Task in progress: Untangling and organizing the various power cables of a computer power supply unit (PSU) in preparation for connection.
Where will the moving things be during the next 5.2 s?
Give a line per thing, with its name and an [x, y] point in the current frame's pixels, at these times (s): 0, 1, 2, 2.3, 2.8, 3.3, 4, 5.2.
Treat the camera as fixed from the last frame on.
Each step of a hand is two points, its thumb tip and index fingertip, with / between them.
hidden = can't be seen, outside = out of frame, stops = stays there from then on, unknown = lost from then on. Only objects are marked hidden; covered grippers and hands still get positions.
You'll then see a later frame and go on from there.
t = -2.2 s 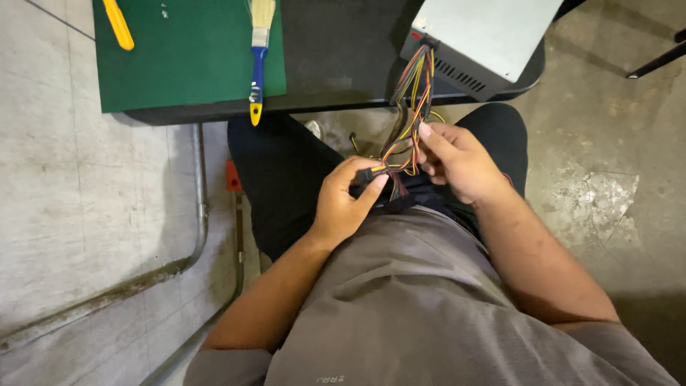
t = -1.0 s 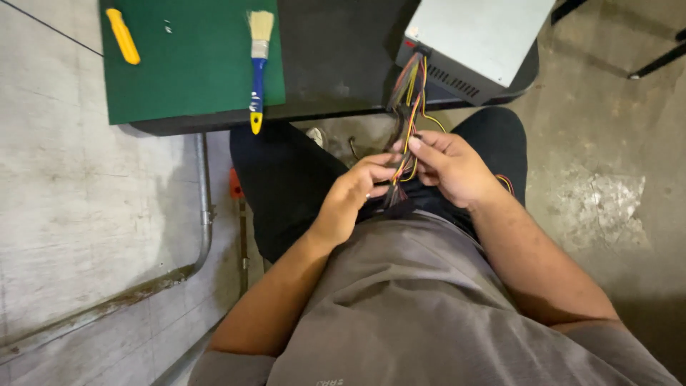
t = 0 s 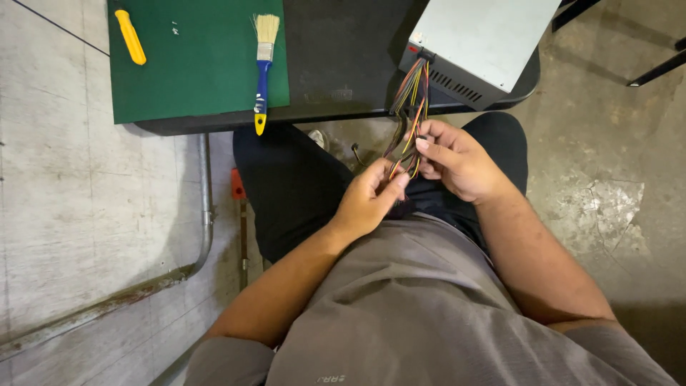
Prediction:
bundle of multicolored power supply cables: [408, 150] [408, 147] [406, 146] [405, 149] [406, 150] [412, 151] [415, 145] [416, 135]
left hand: [408, 180]/[407, 180] [391, 167]/[402, 162] [367, 148]/[362, 177] [340, 171]/[355, 160] [386, 182]/[388, 157] [406, 164]/[404, 143] [402, 130]/[410, 124] [424, 147]/[420, 141]
right hand: [420, 140]/[413, 139] [426, 162]/[416, 159] [437, 156]/[442, 181] [440, 158]/[423, 162] [414, 177]/[417, 160] [415, 171]/[420, 172] [433, 164]/[431, 161] [421, 157]/[427, 149]

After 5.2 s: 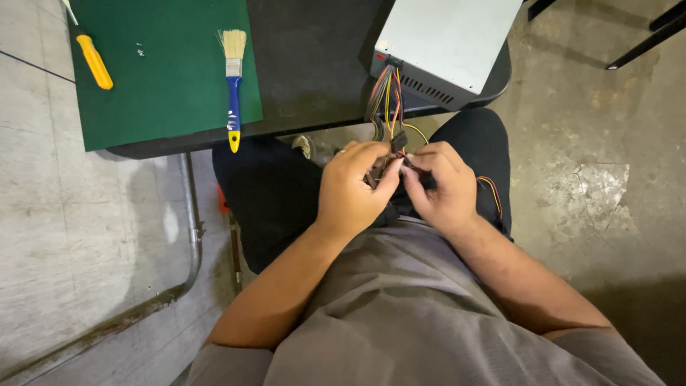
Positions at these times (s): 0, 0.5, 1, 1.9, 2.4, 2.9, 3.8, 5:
bundle of multicolored power supply cables: [394, 148] [390, 153] [391, 156] [391, 158] [407, 182] [406, 180] [379, 160] [373, 172]
left hand: [403, 161]/[398, 155] [389, 162]/[388, 156] [387, 168]/[388, 164] [397, 168]/[388, 169] [393, 193]/[399, 191] [384, 226]/[390, 216] [364, 175]/[361, 162] [365, 172]/[371, 169]
right hand: [403, 168]/[408, 160] [398, 172]/[399, 161] [391, 181]/[409, 173] [398, 165]/[401, 161] [456, 182]/[461, 186] [481, 172]/[473, 180] [388, 173]/[375, 144] [391, 181]/[383, 176]

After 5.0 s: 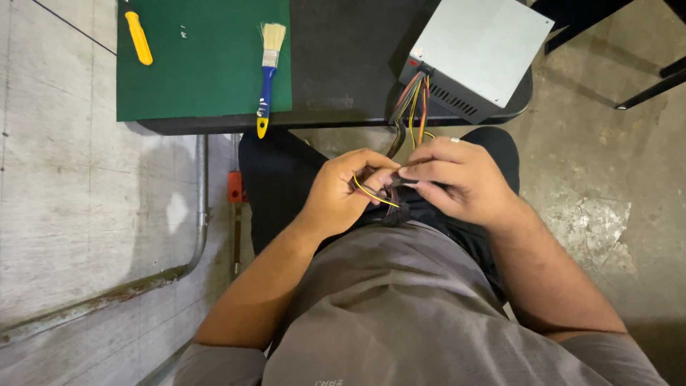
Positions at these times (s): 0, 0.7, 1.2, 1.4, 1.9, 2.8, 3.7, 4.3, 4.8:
bundle of multicolored power supply cables: [397, 172] [392, 169] [392, 167] [397, 164] [392, 162] [410, 159] [400, 166] [398, 167] [383, 169]
left hand: [389, 171]/[395, 169] [389, 177]/[393, 143] [386, 172]/[397, 141] [386, 170]/[392, 151] [326, 176]/[333, 188] [393, 184]/[398, 183] [380, 198]/[385, 207] [379, 213]/[373, 224] [366, 210]/[360, 192]
right hand: [414, 181]/[406, 176] [411, 183]/[396, 167] [411, 179]/[408, 165] [413, 165]/[417, 157] [432, 168]/[428, 166] [435, 166]/[421, 165] [444, 196]/[437, 183] [425, 176]/[414, 178] [403, 141]/[377, 137]

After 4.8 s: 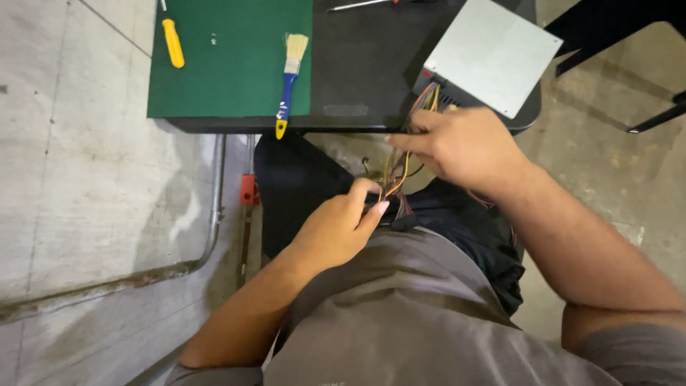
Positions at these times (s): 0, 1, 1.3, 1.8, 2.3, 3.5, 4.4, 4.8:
bundle of multicolored power supply cables: [399, 172] [398, 177] [399, 171] [406, 164] [405, 160] [394, 173] [401, 153] [408, 154]
left hand: [382, 209]/[376, 194] [366, 196]/[385, 182] [360, 193]/[381, 178] [362, 187]/[384, 177] [370, 203]/[382, 219] [361, 189]/[377, 211] [342, 175]/[361, 201] [353, 187]/[356, 202]
right hand: [419, 146]/[394, 142] [391, 150]/[397, 147] [412, 136]/[395, 132] [468, 154]/[471, 174] [454, 96]/[451, 108] [398, 156]/[404, 159] [445, 137]/[450, 159] [511, 111]/[498, 120]

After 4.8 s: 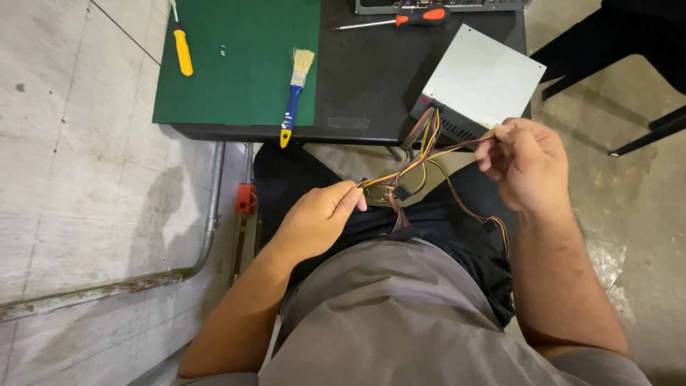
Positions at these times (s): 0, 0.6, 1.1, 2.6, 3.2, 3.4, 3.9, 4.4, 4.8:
bundle of multicolored power supply cables: [409, 166] [398, 181] [398, 175] [441, 185] [437, 186] [433, 182] stops
left hand: [355, 196]/[357, 212] [341, 230]/[350, 238] [327, 208]/[347, 190] [444, 165]/[447, 164] [448, 152]/[453, 157] [444, 156]/[449, 161] [436, 158]/[443, 175] [434, 158]/[434, 160] [428, 156]/[428, 166]
right hand: [508, 130]/[496, 138] [412, 123]/[433, 130] [433, 159]/[421, 145] [448, 224]/[445, 217] [464, 197]/[464, 175] [444, 183]/[446, 177] [439, 168]/[456, 178] [444, 159]/[449, 157] [448, 156]/[447, 156]

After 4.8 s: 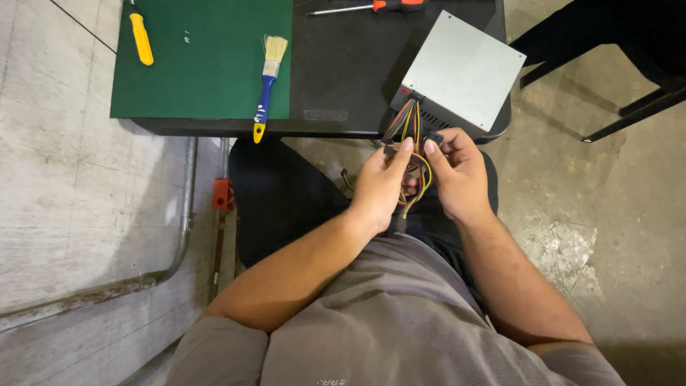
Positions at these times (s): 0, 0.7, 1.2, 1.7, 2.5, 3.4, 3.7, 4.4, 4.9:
bundle of multicolored power supply cables: [415, 168] [409, 169] [409, 168] [413, 167] [414, 167] [409, 163] [413, 151] stops
left hand: [410, 144]/[411, 153] [409, 176]/[401, 172] [405, 153]/[407, 157] [409, 145]/[403, 133] [403, 147]/[413, 148] [409, 145]/[424, 158] [414, 146]/[409, 154] [424, 141]/[422, 159] [409, 135]/[421, 140]
right hand: [431, 143]/[431, 143] [425, 158]/[420, 151] [422, 155]/[428, 163] [428, 147]/[426, 151] [436, 144]/[432, 147] [428, 151]/[426, 153] [426, 149]/[424, 151] [433, 145]/[431, 148] [438, 141]/[444, 132]

